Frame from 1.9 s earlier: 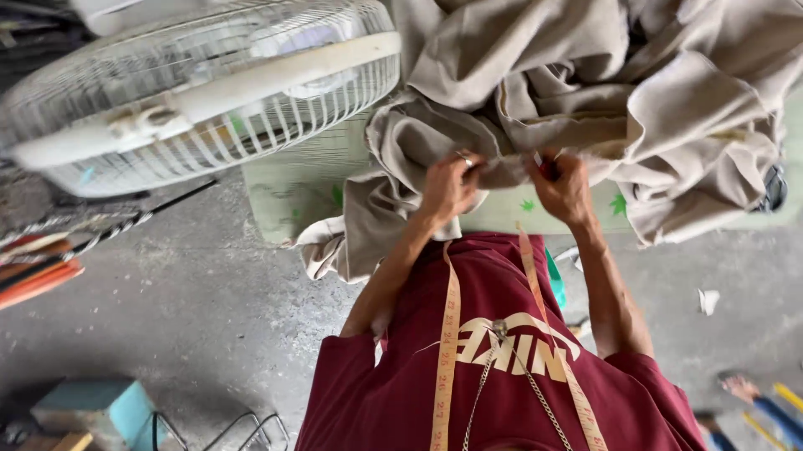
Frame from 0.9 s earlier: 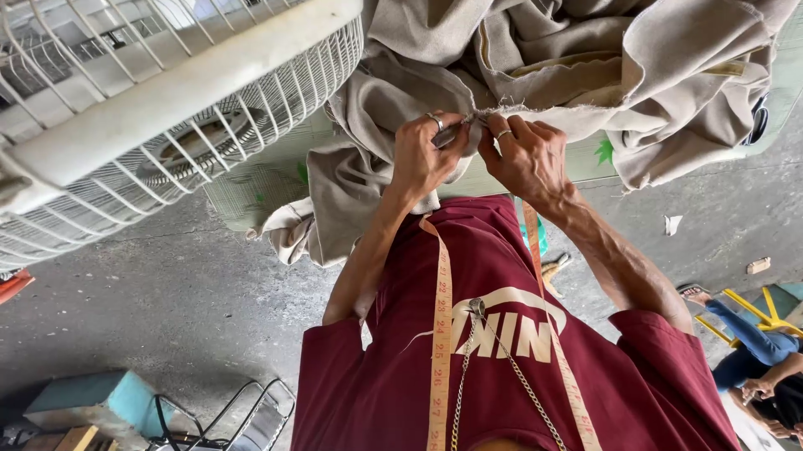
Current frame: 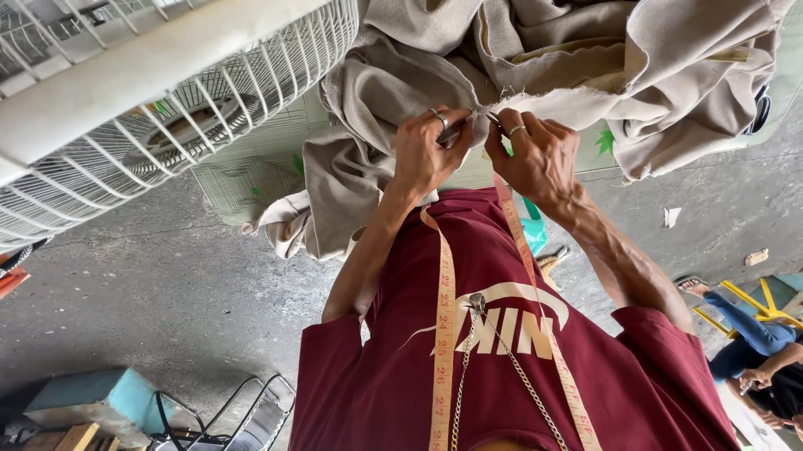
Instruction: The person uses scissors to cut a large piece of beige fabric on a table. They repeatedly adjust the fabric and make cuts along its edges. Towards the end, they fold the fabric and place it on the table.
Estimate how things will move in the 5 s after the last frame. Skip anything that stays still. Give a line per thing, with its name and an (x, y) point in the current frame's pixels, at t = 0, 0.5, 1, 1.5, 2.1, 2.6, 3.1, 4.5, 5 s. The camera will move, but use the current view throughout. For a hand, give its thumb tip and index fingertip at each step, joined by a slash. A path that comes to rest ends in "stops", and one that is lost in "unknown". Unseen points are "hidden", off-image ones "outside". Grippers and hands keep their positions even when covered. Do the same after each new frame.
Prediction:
small thread snips: (497, 124) (493, 122) (519, 129) (547, 94) (496, 112) (496, 115) (500, 112) (535, 115) (496, 117)
right hand: (492, 120)/(500, 124) (488, 119)/(498, 123) (498, 124)/(505, 109) (531, 96)/(538, 110) (492, 108)/(500, 109) (492, 111)/(502, 109) (494, 110)/(505, 117) (515, 121)/(526, 129) (490, 120)/(500, 121)

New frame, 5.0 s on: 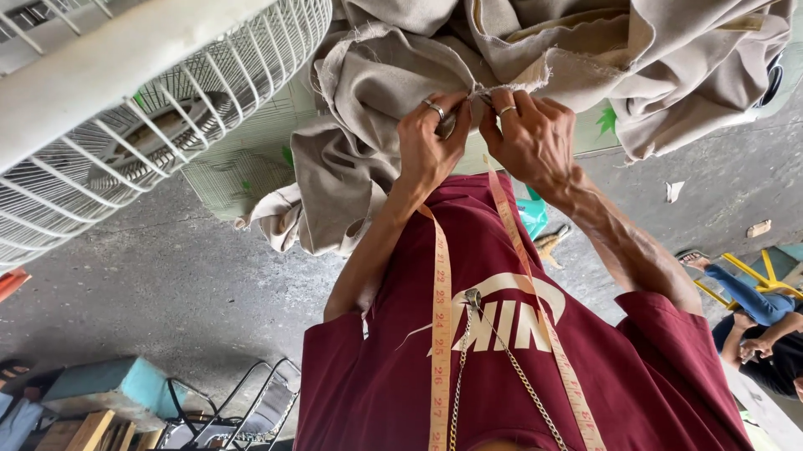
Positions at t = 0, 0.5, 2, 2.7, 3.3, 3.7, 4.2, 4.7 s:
large beige fabric: (514, 56) (512, 58) (528, 66) (526, 68) (517, 60) (502, 51) (535, 67) (528, 66)
small thread snips: (491, 104) (489, 105) (474, 147) (483, 133) (515, 164) (485, 114) (544, 134) (529, 155)
left hand: (466, 108)/(469, 102) (457, 106)/(461, 99) (441, 50)/(437, 60) (449, 81)/(444, 100) (406, 109)/(398, 85) (381, 128)/(392, 148) (504, 142)/(486, 127) (482, 122)/(480, 119)
right hand: (485, 107)/(495, 108) (485, 109)/(498, 111) (463, 142)/(464, 151) (451, 123)/(453, 150) (480, 151)/(481, 141) (471, 120)/(469, 107) (504, 123)/(506, 122) (515, 142)/(523, 121)

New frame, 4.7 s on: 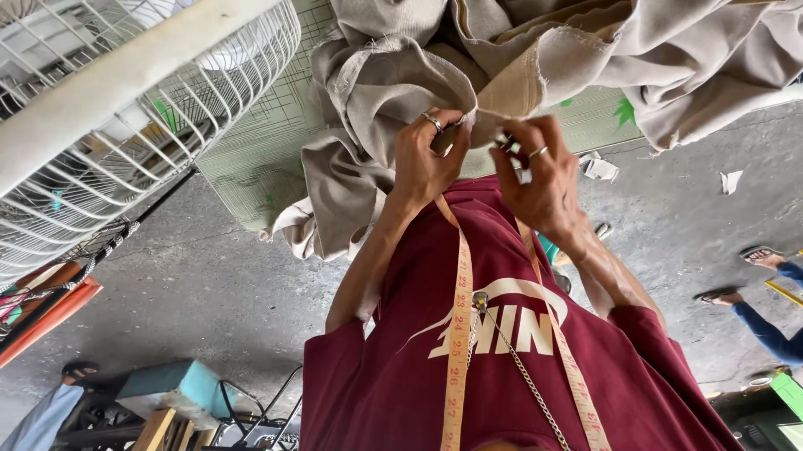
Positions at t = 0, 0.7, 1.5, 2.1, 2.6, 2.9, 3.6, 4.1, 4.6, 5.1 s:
small thread snips: (513, 153) (484, 119) (480, 120) (480, 118) (506, 109) (513, 113) (478, 101) (494, 109) (488, 103) (478, 106)
left hand: (468, 124)/(466, 121) (467, 120)/(472, 114) (461, 116)/(464, 117) (460, 117)/(464, 117) (463, 120)/(461, 112) (462, 117)/(464, 100) (461, 113)/(465, 99) (447, 111)/(450, 101) (460, 110)/(455, 113) (457, 109)/(454, 100)
right hand: (500, 141)/(504, 119) (479, 117)/(485, 114) (475, 126)/(486, 125) (478, 124)/(491, 125) (488, 110)/(490, 113) (484, 110)/(500, 86) (472, 104)/(481, 101) (468, 107)/(480, 85) (478, 107)/(480, 95) (470, 112)/(483, 103)

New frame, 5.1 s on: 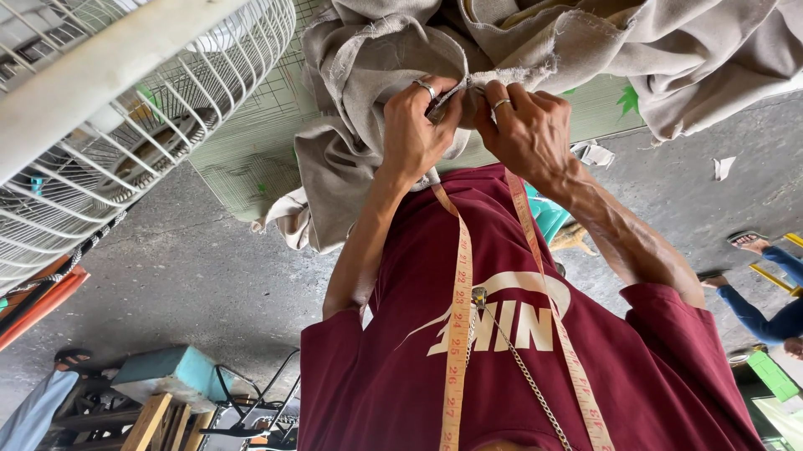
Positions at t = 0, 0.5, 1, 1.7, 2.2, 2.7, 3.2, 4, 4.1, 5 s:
small thread snips: (483, 94) (478, 92) (500, 95) (512, 90) (480, 84) (501, 85) (505, 73) (474, 86) (474, 86) (469, 78)
right hand: (475, 101)/(489, 91) (467, 100)/(489, 95) (481, 95)/(488, 79) (483, 91)/(505, 79) (475, 86)/(486, 86) (473, 88)/(488, 74) (482, 72)/(505, 79) (468, 89)/(483, 83) (466, 88)/(482, 83) (463, 81)/(478, 74)

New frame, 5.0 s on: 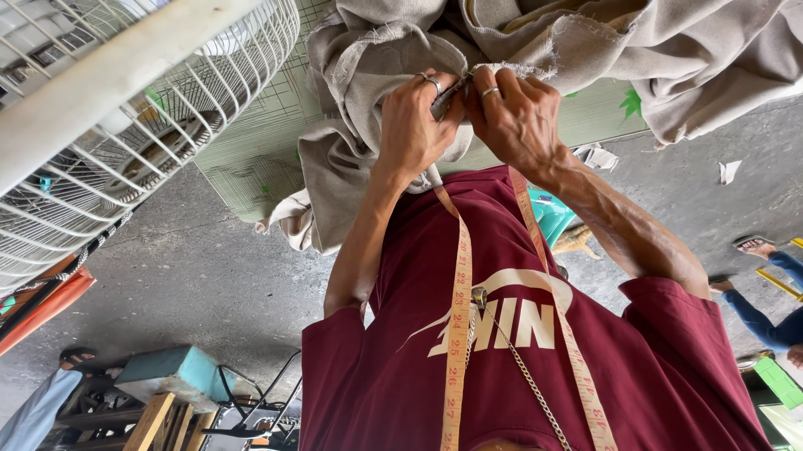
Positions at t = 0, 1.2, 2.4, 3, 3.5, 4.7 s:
small thread snips: (470, 81) (475, 81) (478, 71) (495, 82) (460, 89) (494, 82)
left hand: (461, 100)/(457, 80) (445, 80)/(447, 65) (441, 83)/(440, 75) (443, 84)/(443, 78) (441, 86)/(439, 77) (443, 92)/(443, 76)
right hand: (465, 84)/(479, 77) (465, 78)/(477, 74) (455, 73)/(455, 60) (466, 87)/(482, 65) (454, 90)/(472, 86) (466, 84)/(476, 63)

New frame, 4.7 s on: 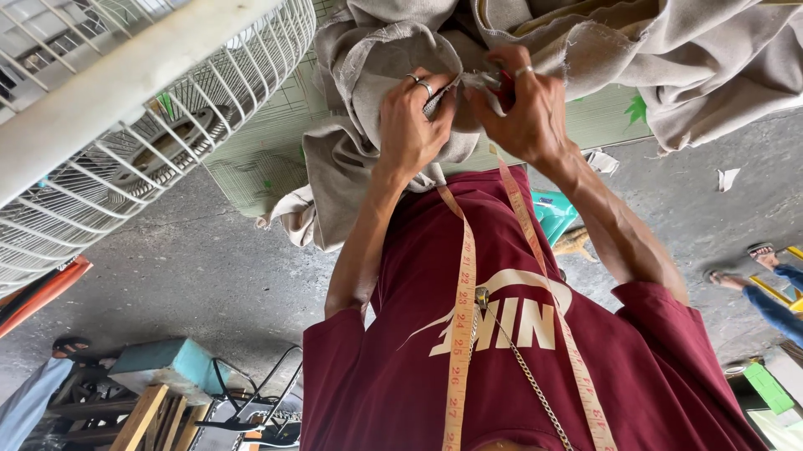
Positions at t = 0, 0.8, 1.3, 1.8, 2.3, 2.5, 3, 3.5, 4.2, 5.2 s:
large beige fabric: (514, 40) (513, 51) (513, 53) (513, 54) (516, 47) (526, 45) (544, 11) outside outside outside
small thread snips: (504, 88) (469, 90) (469, 91) (469, 92) (487, 96) (488, 81) (487, 75) (488, 83) (506, 119) (512, 94)
left hand: (452, 95)/(453, 79) (451, 93)/(451, 79) (452, 93)/(453, 80) (451, 97)/(452, 80) (449, 94)/(451, 81) (448, 91)/(452, 84) (457, 88)/(454, 83) (461, 93)/(460, 88) (477, 139)/(465, 137) (482, 106)/(474, 110)
right hand: (476, 88)/(487, 68) (463, 93)/(479, 88) (463, 89)/(477, 87) (463, 88)/(477, 88) (468, 88)/(481, 79) (466, 81)/(469, 75) (472, 89)/(473, 67) (473, 102)/(479, 90) (496, 133)/(503, 135) (484, 100)/(508, 109)

